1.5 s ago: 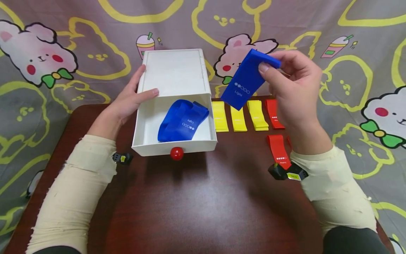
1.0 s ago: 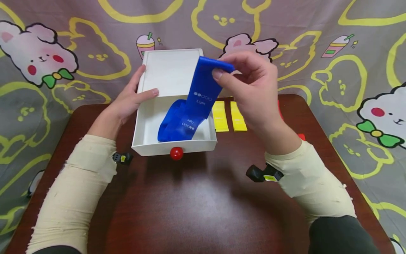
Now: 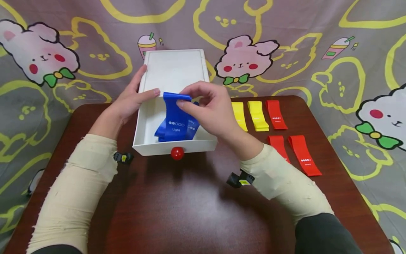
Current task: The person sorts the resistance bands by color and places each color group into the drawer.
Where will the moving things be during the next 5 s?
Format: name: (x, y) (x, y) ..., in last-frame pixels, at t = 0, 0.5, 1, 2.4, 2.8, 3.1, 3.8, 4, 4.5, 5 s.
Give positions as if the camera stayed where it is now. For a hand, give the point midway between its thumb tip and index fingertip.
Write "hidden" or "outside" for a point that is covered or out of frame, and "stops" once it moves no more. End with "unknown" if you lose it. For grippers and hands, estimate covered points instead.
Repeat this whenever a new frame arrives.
blue resistance band: (176, 118) (191, 119) (194, 117) (194, 117) (194, 117) (194, 117) (194, 117) (194, 117) (194, 117) hidden
white drawer with red knob: (176, 131) (176, 131) (176, 131) (176, 131) (175, 129) (175, 129) (175, 122) (174, 119) (175, 113) (176, 106)
right hand: (179, 97) (197, 103) (212, 108) (184, 159) (177, 156) (177, 155) (177, 138) (176, 133) (176, 119) (177, 109)

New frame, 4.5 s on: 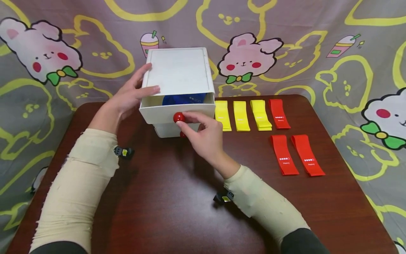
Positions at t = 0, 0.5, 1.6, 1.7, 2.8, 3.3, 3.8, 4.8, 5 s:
white drawer with red knob: (178, 111) (179, 105) stops
white drawer with red knob: (178, 126) (178, 126) (181, 119) (181, 119) (181, 124) (181, 127) (181, 131) (183, 140) (183, 140)
right hand: (179, 118) (180, 108) (183, 120) (181, 122) (181, 126) (181, 136) (182, 146) (184, 167) (185, 167)

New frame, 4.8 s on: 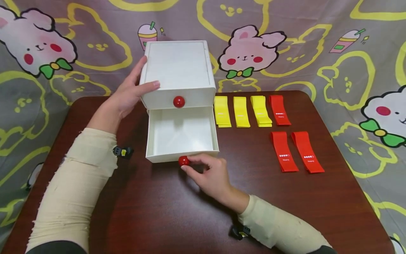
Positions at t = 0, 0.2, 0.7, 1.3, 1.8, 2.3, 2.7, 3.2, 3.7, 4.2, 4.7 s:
right hand: (184, 164) (184, 164) (198, 177) (230, 176) (254, 157) (267, 143) (274, 136) (281, 131) (281, 135) (283, 136) (288, 136)

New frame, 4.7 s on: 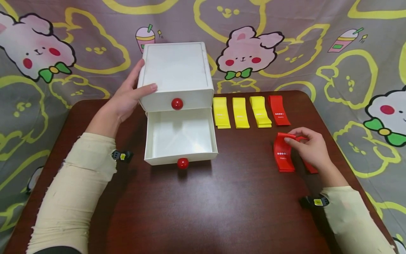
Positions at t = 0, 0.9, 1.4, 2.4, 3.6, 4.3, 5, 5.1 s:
red resistance band: (283, 152) (272, 133) (256, 116) (189, 122) (176, 138) (183, 138) (187, 136) (187, 136)
right hand: (288, 136) (287, 123) (276, 103) (201, 108) (177, 125) (189, 121) (201, 117) (203, 117)

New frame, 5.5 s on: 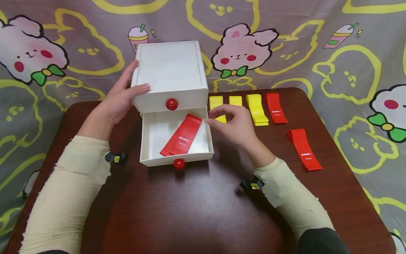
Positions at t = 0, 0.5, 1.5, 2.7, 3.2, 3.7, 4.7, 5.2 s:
right hand: (209, 116) (222, 116) (256, 123) (292, 125) (295, 127) (296, 130) (303, 133) (303, 132)

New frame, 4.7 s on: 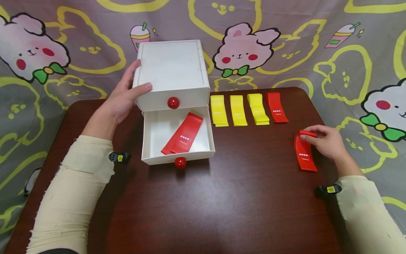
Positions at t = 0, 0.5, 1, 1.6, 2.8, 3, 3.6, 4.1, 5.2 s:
red resistance band: (304, 151) (299, 148) (288, 142) (276, 132) (244, 108) (231, 109) (175, 128) (175, 134) (184, 133)
right hand: (303, 132) (304, 131) (297, 128) (288, 121) (259, 89) (244, 89) (178, 111) (173, 120) (194, 117)

